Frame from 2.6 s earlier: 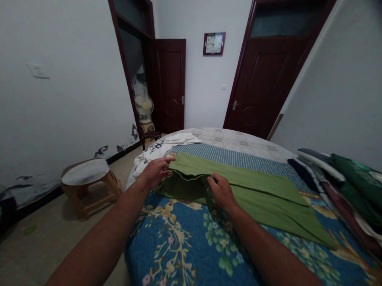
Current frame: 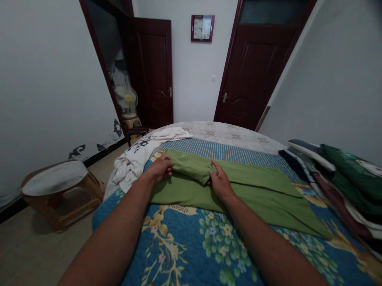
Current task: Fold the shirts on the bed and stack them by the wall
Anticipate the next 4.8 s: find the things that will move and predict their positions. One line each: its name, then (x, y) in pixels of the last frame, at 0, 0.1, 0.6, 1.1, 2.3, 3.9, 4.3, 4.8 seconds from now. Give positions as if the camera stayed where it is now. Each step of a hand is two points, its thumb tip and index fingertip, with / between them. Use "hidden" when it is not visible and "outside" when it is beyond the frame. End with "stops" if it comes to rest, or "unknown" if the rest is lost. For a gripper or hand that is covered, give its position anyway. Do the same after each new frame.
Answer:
light green T-shirt: (232, 188) (231, 188) (231, 188) (225, 182) (227, 186) (209, 180) stops
left hand: (176, 163)/(172, 160) (175, 163)/(169, 158) (177, 165)/(176, 160) (167, 159)/(164, 154) (199, 177)/(199, 167) (204, 180)/(202, 169) stops
right hand: (210, 171)/(211, 161) (210, 171)/(209, 162) (207, 176)/(204, 164) (210, 176)/(206, 163) (203, 179)/(202, 170) (300, 187)/(294, 189) (294, 188)/(288, 186) (265, 177)/(259, 171)

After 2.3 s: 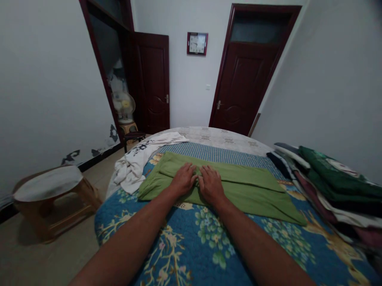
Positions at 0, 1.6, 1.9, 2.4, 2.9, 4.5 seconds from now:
light green T-shirt: (221, 184) (206, 181) (206, 181) (203, 180) (199, 180) (196, 179)
left hand: (195, 177)/(196, 168) (200, 180)/(199, 170) (201, 180)/(198, 170) (201, 180)/(198, 170) (202, 181)/(198, 170) (216, 209)/(222, 204)
right hand: (199, 178)/(198, 170) (284, 183)/(280, 186) (279, 184)/(274, 184) (253, 174)/(248, 170) unknown

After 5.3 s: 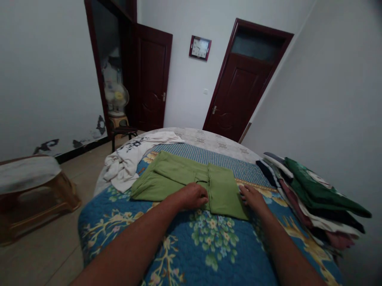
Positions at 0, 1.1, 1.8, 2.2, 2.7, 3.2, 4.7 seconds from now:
light green T-shirt: (190, 181) (215, 190) (211, 188) (199, 186) (204, 185) stops
left hand: (206, 201)/(206, 204) (185, 162)/(186, 164) (175, 165)/(175, 166) (176, 165)/(176, 166) (211, 193)/(214, 181) (208, 202)/(207, 189) (215, 177)/(209, 168)
right hand: (240, 186)/(237, 188) (258, 189)/(257, 191) (243, 171)/(248, 173) (209, 178)/(211, 178) (222, 175)/(223, 168) (217, 169)/(222, 170) (224, 193)/(230, 185)

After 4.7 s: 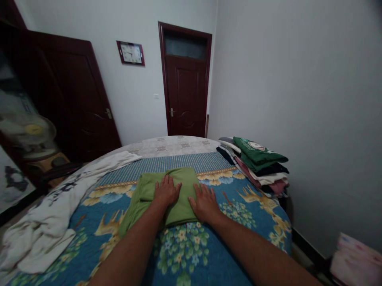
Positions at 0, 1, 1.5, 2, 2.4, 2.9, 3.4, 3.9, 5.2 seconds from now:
light green T-shirt: (167, 199) (171, 201) (154, 203) (143, 206) (147, 204) (151, 205) (146, 203) stops
left hand: (179, 183)/(172, 177) (130, 199)/(132, 194) (129, 193)/(135, 195) unknown

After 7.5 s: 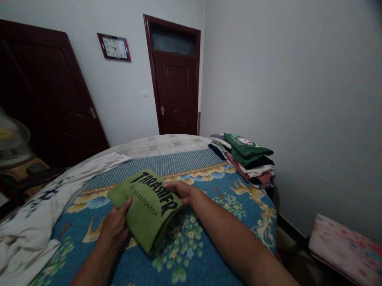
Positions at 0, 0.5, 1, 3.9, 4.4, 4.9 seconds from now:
light green T-shirt: (147, 207) (141, 201) (164, 183) (227, 139) (230, 141) (232, 142)
white shirt with dark print: (42, 205) (42, 205) (42, 205) (42, 205) (42, 205) (32, 217)
left hand: (136, 202)/(135, 193) (132, 201)/(131, 191) (144, 201)/(143, 189) (145, 203)/(143, 191) (61, 227)/(43, 223) (44, 235)/(50, 226)
right hand: (163, 188)/(157, 192) (163, 195)/(158, 181) (181, 177)/(177, 165) (240, 138)/(241, 136) unknown

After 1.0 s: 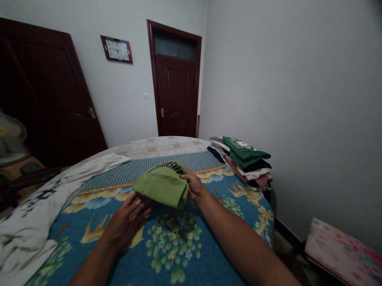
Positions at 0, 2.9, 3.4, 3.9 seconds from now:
light green T-shirt: (164, 184) (226, 142) (229, 144) (231, 145)
white shirt with dark print: (39, 207) (39, 207) (39, 207) (32, 216)
left hand: (144, 202)/(142, 190) (145, 204)/(143, 192) (59, 227)/(41, 222) (42, 235)/(48, 226)
right hand: (181, 178)/(177, 166) (239, 141)/(240, 139) unknown

